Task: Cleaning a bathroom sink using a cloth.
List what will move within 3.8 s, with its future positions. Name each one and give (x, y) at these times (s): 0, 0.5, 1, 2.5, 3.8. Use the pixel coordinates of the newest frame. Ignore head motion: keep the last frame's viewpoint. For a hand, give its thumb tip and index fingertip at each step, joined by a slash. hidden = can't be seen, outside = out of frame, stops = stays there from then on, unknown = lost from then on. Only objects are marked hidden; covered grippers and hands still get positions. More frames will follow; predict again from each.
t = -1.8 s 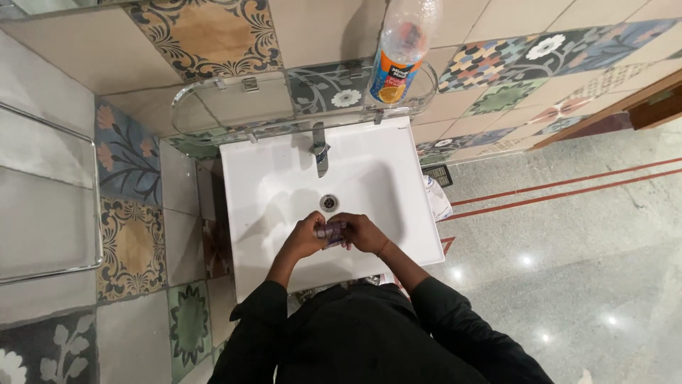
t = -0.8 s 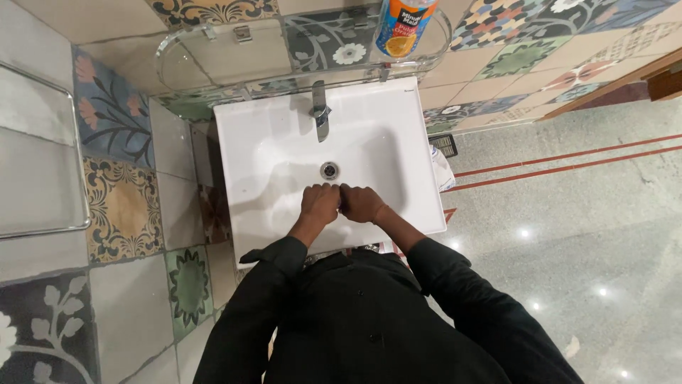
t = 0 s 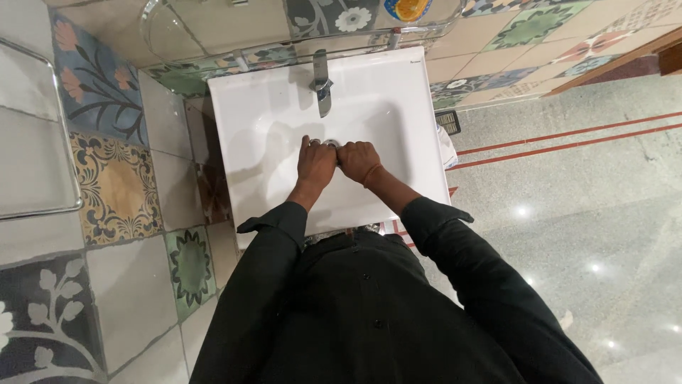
purple checkered cloth: (338, 158) (336, 162) (340, 161) (349, 161) (358, 172)
left hand: (330, 154)/(329, 156) (327, 159)/(321, 168) (331, 168)/(336, 155) (348, 164)/(342, 160) (348, 174)/(346, 153)
right hand: (337, 160)/(345, 157) (336, 166)/(353, 165) (339, 170)/(346, 162) (358, 167)/(361, 153) (364, 168)/(361, 157)

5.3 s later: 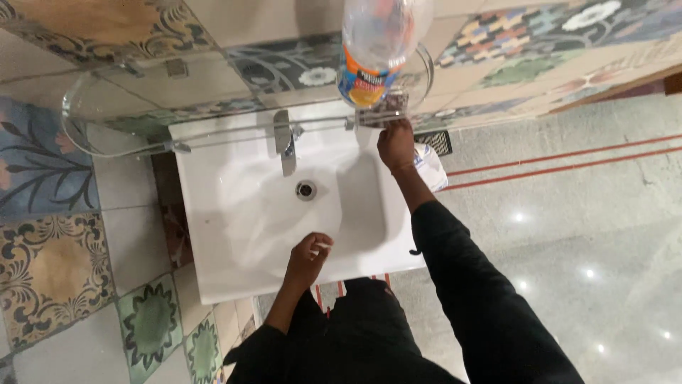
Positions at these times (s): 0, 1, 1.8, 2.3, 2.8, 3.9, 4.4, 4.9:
purple checkered cloth: (392, 111) (394, 102) (339, 121) (336, 118) (367, 116) (315, 113) (319, 149) (261, 228)
left hand: (329, 245)/(330, 239) (329, 242)/(331, 238) (283, 164)/(275, 126) (283, 163)/(277, 134) (293, 170)/(282, 135) (285, 151)/(276, 141) (276, 197)/(256, 173) (258, 215)/(255, 210)
right hand: (383, 128)/(382, 106) (372, 117)/(386, 96) (338, 133)/(337, 114) (348, 137)/(347, 126) (351, 133)/(360, 121) (310, 136)/(304, 113) (318, 166)/(318, 164) (280, 226)/(277, 216)

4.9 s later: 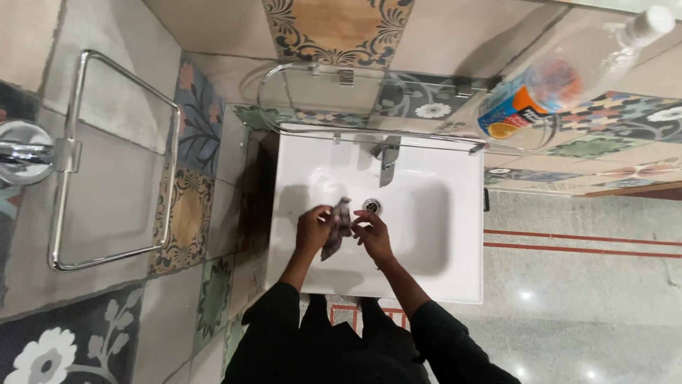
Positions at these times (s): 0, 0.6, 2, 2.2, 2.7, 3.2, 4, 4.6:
purple checkered cloth: (337, 226) (310, 132) (307, 139) (312, 139) (318, 146) (318, 147) (321, 159) (283, 130)
left hand: (337, 213)/(333, 208) (313, 148)/(303, 138) (307, 150)/(303, 128) (312, 153)/(316, 131) (313, 161)/(318, 153) (315, 159)/(322, 136) (315, 167)/(325, 153) (289, 137)/(280, 131)
right hand: (355, 228)/(354, 219) (375, 255)/(372, 251) (380, 261)/(377, 258) stops

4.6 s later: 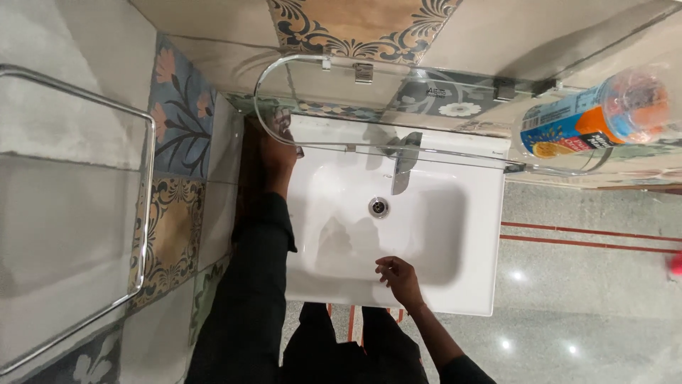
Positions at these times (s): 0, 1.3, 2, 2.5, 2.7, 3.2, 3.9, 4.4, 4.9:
purple checkered cloth: (281, 124) (348, 199) (361, 163) (399, 254) (398, 260) (396, 274) (416, 246) (393, 234) (385, 220)
left hand: (288, 131)/(278, 125) (348, 191)/(349, 188) (378, 183)/(376, 168) (393, 251)/(397, 235) (393, 262)/(397, 242) (361, 227)/(370, 223) (216, 242)/(223, 239) (246, 258)/(235, 250) (329, 222)/(314, 194)
right hand: (381, 267)/(378, 264) (393, 263)/(389, 259) (414, 275)/(411, 269) (411, 265)/(409, 255) (401, 264)/(400, 248) (402, 289)/(400, 267) (423, 245)/(422, 233) (400, 236)/(402, 227) (389, 220)/(392, 207)

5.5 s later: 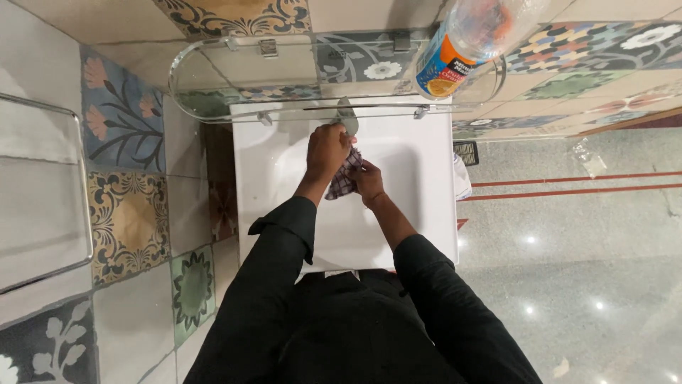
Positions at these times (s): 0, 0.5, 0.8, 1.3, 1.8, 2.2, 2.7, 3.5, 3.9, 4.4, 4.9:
purple checkered cloth: (344, 178) (340, 173) (339, 186) (341, 178) (339, 165) (337, 177) (339, 171) (298, 221) (306, 217) (347, 208) (362, 218)
left hand: (351, 135)/(343, 137) (328, 151)/(322, 143) (337, 154)/(340, 160) (330, 154)/(329, 155) (322, 158)/(335, 158) (345, 159)/(337, 162) (344, 153)/(340, 161) (302, 201)/(297, 206) (311, 204)/(302, 197) (351, 209)/(337, 180) (354, 127)/(329, 108)
right hand: (348, 171)/(347, 162) (341, 165)/(340, 161) (340, 168)/(344, 166) (368, 175)/(366, 175) (366, 181)/(363, 183) (372, 176)/(369, 177) (380, 176)/(376, 177) (332, 160)/(331, 160) (361, 177)/(352, 175) (353, 194)/(341, 197) (362, 205)/(356, 201)

